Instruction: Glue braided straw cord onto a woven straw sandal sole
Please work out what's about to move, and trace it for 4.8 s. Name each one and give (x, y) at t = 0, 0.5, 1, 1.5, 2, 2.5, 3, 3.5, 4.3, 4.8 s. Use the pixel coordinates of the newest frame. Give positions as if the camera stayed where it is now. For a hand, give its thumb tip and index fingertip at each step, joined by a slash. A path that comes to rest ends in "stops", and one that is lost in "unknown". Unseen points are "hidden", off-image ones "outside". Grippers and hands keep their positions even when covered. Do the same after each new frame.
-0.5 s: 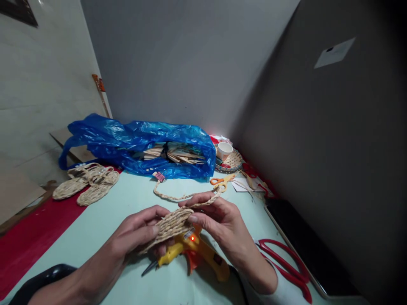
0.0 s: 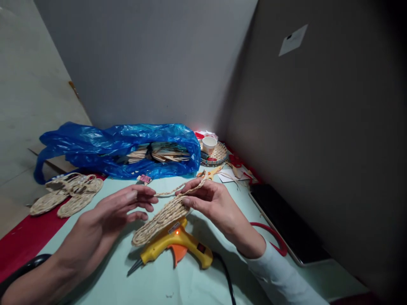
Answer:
woven straw sandal sole: (162, 220) (169, 220) (164, 241) (165, 237) (142, 229) (138, 241) (139, 247) (137, 223) (138, 230) (141, 245)
braided straw cord: (178, 190) (178, 192) (188, 193) (188, 189) (156, 153) (150, 155) (160, 164) (136, 147) (146, 150) (178, 189)
left hand: (140, 189)/(149, 191) (157, 196)/(156, 199) (162, 211)/(144, 229) (163, 214)/(167, 216) (158, 215)/(166, 202) (155, 226)/(166, 215) (158, 233)/(162, 229) (145, 211)/(153, 201) (149, 215)/(154, 205) (155, 240)/(157, 247)
right hand: (176, 200)/(182, 196) (183, 196)/(186, 195) (174, 209)/(178, 204) (177, 205)/(178, 195) (157, 205)/(162, 196) (134, 252)/(150, 229) (130, 251)/(148, 244) (144, 253)/(145, 275) (155, 256)/(146, 255) (186, 226)/(179, 226)

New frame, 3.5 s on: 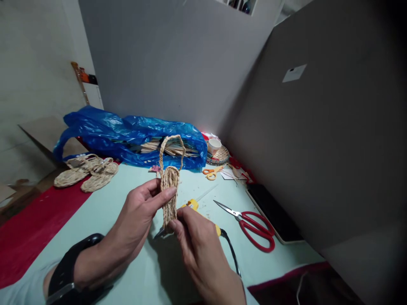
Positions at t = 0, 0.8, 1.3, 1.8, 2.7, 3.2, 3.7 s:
woven straw sandal sole: (169, 197) (171, 202) (173, 213) (177, 223) (178, 250) (178, 242) (179, 235)
braided straw cord: (176, 137) (182, 141) (202, 174) (197, 192) (185, 191) (170, 188) (180, 192)
left hand: (183, 186)/(180, 182) (183, 190)/(180, 186) (185, 210)/(185, 216) (179, 221)/(186, 221) (167, 240)/(184, 243) unknown
right hand: (174, 220)/(174, 236) (183, 223)/(175, 222) (211, 200)/(207, 200) (211, 210)/(198, 215) (194, 214)/(189, 221) (170, 211)/(168, 202) (190, 190)/(188, 181)

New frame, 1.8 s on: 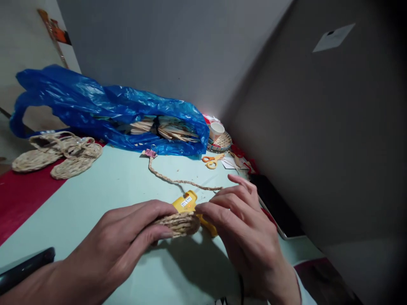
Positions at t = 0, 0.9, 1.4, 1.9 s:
woven straw sandal sole: (172, 225) (172, 258) (173, 247) (173, 237)
braided straw cord: (198, 186) (183, 185) (164, 180) (176, 185)
left hand: (175, 222)/(183, 222) (158, 244)/(180, 249) unknown
right hand: (215, 208)/(198, 216) (193, 215)/(188, 223) (163, 211)/(161, 199) (189, 183)/(186, 170)

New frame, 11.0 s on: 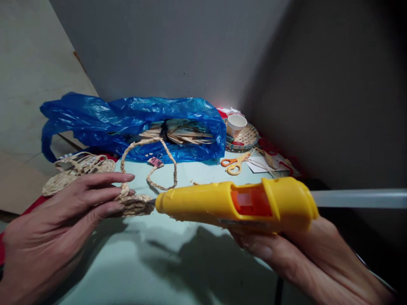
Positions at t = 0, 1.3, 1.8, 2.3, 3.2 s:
braided straw cord: (159, 140) hidden hidden (170, 148) (166, 145)
right hand: (228, 229)/(213, 230) (228, 224)/(214, 232) (226, 219)/(217, 242) (231, 229)/(214, 238) unknown

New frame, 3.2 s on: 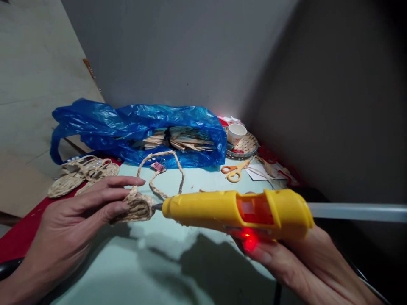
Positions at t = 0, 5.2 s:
braided straw cord: (170, 152) (178, 164)
left hand: (127, 200)/(133, 199) (142, 200)/(144, 189)

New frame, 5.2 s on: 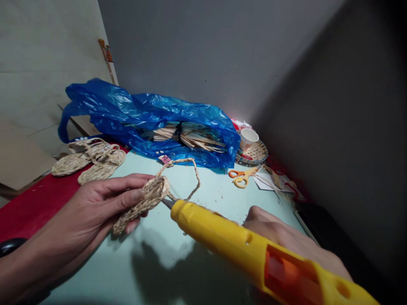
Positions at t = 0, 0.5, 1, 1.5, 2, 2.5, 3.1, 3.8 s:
woven straw sandal sole: (142, 204) (141, 206) (141, 194) (143, 216) (156, 259) (156, 244) (155, 234) (152, 225)
braided straw cord: (192, 161) (192, 163) (187, 147) (189, 153) (206, 198) (195, 216) (197, 220) (202, 199)
yellow hot glue gun: hidden (270, 255) (254, 192) (202, 258) (204, 254) stops
left hand: (153, 194)/(153, 182) (157, 191)/(155, 182) (145, 183)/(149, 185) (133, 204)/(149, 206) (157, 238)/(168, 250) (156, 228)/(169, 213) (156, 226)/(173, 217) (159, 212)/(156, 203)

